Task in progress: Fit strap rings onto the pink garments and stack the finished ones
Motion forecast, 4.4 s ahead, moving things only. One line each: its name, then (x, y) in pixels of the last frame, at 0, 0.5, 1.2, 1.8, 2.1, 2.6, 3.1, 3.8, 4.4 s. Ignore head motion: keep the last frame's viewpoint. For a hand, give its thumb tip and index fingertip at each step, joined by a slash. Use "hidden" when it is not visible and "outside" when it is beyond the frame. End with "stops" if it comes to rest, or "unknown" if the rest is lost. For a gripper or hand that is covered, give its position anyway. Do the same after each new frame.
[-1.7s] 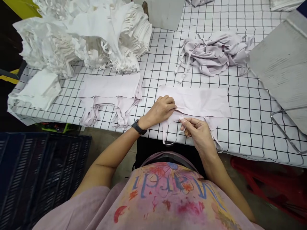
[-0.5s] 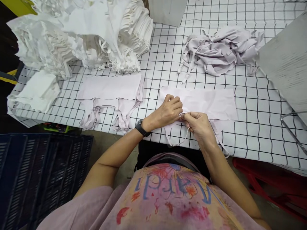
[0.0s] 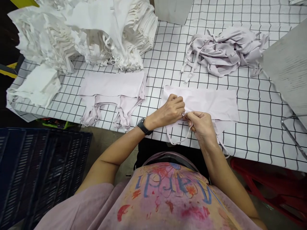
pale pink strappy garment: (201, 107) (201, 108) (200, 107) (201, 107) (200, 107) (200, 107) (199, 109) (193, 107) (191, 106)
left hand: (186, 111)/(179, 116) (185, 112)/(179, 117) (182, 111)/(181, 116) (180, 110)/(178, 116) (179, 109)/(177, 117) (178, 111)/(178, 116) (164, 106)/(175, 102) (172, 106)/(178, 96) (159, 84)/(161, 82)
right hand: (186, 115)/(187, 120) (187, 116)/(187, 120) (187, 115)/(186, 119) (185, 113)/(184, 117) (186, 113)/(188, 119) (187, 112)/(188, 118) (189, 129)/(189, 131) (219, 113)/(220, 99) (229, 95)/(230, 96)

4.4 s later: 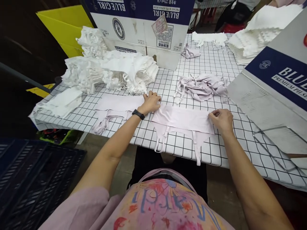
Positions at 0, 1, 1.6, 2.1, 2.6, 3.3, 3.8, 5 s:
pale pink strappy garment: (183, 121) (188, 120) (188, 120) (188, 120) (189, 121) (190, 120) (191, 119) (109, 130)
left hand: (158, 104)/(160, 103) (163, 107)/(161, 108) (170, 107)/(170, 102) (169, 104)/(170, 107) (163, 109)/(161, 112) (172, 111)/(174, 106) (167, 105)/(164, 106) (20, 107)/(11, 100)
right hand: (210, 114)/(212, 115) (220, 112)/(221, 112) (214, 112)/(220, 110) (216, 113)/(219, 109) (217, 113)/(220, 110) (216, 114)/(218, 111) (226, 114)/(227, 110) (181, 113)/(184, 98)

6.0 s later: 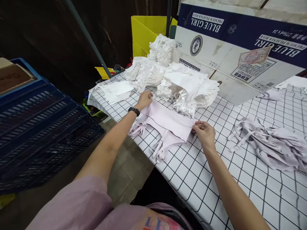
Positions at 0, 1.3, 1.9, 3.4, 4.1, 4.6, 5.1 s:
pale pink strappy garment: hidden hidden hidden outside outside (302, 228) outside
left hand: (149, 101)/(153, 98) (171, 125)/(174, 123) (233, 155)/(235, 149) outside outside outside outside
right hand: (194, 126)/(195, 124) (207, 151)/(205, 149) (268, 182)/(260, 177) unknown

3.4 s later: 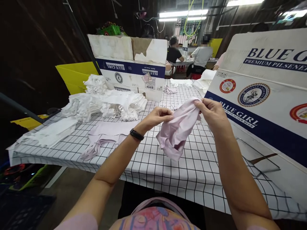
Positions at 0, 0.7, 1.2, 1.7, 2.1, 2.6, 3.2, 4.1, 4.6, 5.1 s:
pale pink strappy garment: (178, 129) (176, 131) (169, 136) (168, 134) (171, 130) (183, 137) (172, 138) (181, 129) (177, 116) (178, 116)
left hand: (177, 118)/(174, 119) (168, 121)/(166, 119) (164, 123)/(165, 123) (162, 126)/(162, 122) (158, 132)/(157, 130) (175, 127)/(181, 119) (175, 130)/(169, 132) (143, 117)/(142, 116) (137, 99)/(138, 99) (135, 100)/(135, 99)
right hand: (194, 100)/(196, 109) (192, 114)/(193, 112) (180, 125)/(180, 124) (177, 123)/(174, 124) (183, 114)/(184, 123) (177, 117)/(174, 116) (179, 122)/(179, 121) (218, 111)/(222, 113) (217, 111)/(222, 108) (219, 110)/(224, 104)

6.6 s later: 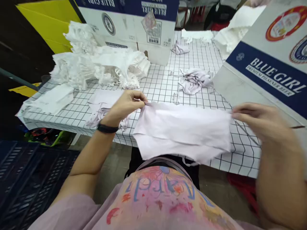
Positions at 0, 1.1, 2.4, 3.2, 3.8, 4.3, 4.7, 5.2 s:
pale pink strappy garment: (183, 131) (178, 119) (177, 119) (176, 119) (176, 118) (176, 118) (179, 119) (179, 118)
left hand: (145, 106)/(147, 105) (178, 128)/(181, 128) (199, 142)/(206, 133) (198, 138)/(207, 132) (199, 138)/(207, 132) (199, 138)/(208, 133) (188, 125)/(191, 121) (188, 123)/(188, 124)
right hand: (231, 114)/(232, 112) (200, 125)/(198, 121) (196, 160)/(194, 169) (228, 214)/(218, 189) (223, 168)/(215, 156) (216, 146)/(210, 146) (217, 143)/(215, 141) (200, 128)/(199, 131)

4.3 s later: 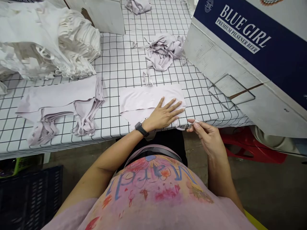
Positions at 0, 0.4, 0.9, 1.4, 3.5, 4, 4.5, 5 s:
left hand: (178, 118)/(185, 110) (165, 107)/(167, 102) (165, 105)/(165, 106) (167, 104)/(165, 106) stops
right hand: (193, 123)/(188, 124) (194, 119)/(193, 118) (176, 108)/(176, 111) (169, 104)/(170, 110) (169, 102)/(171, 104) stops

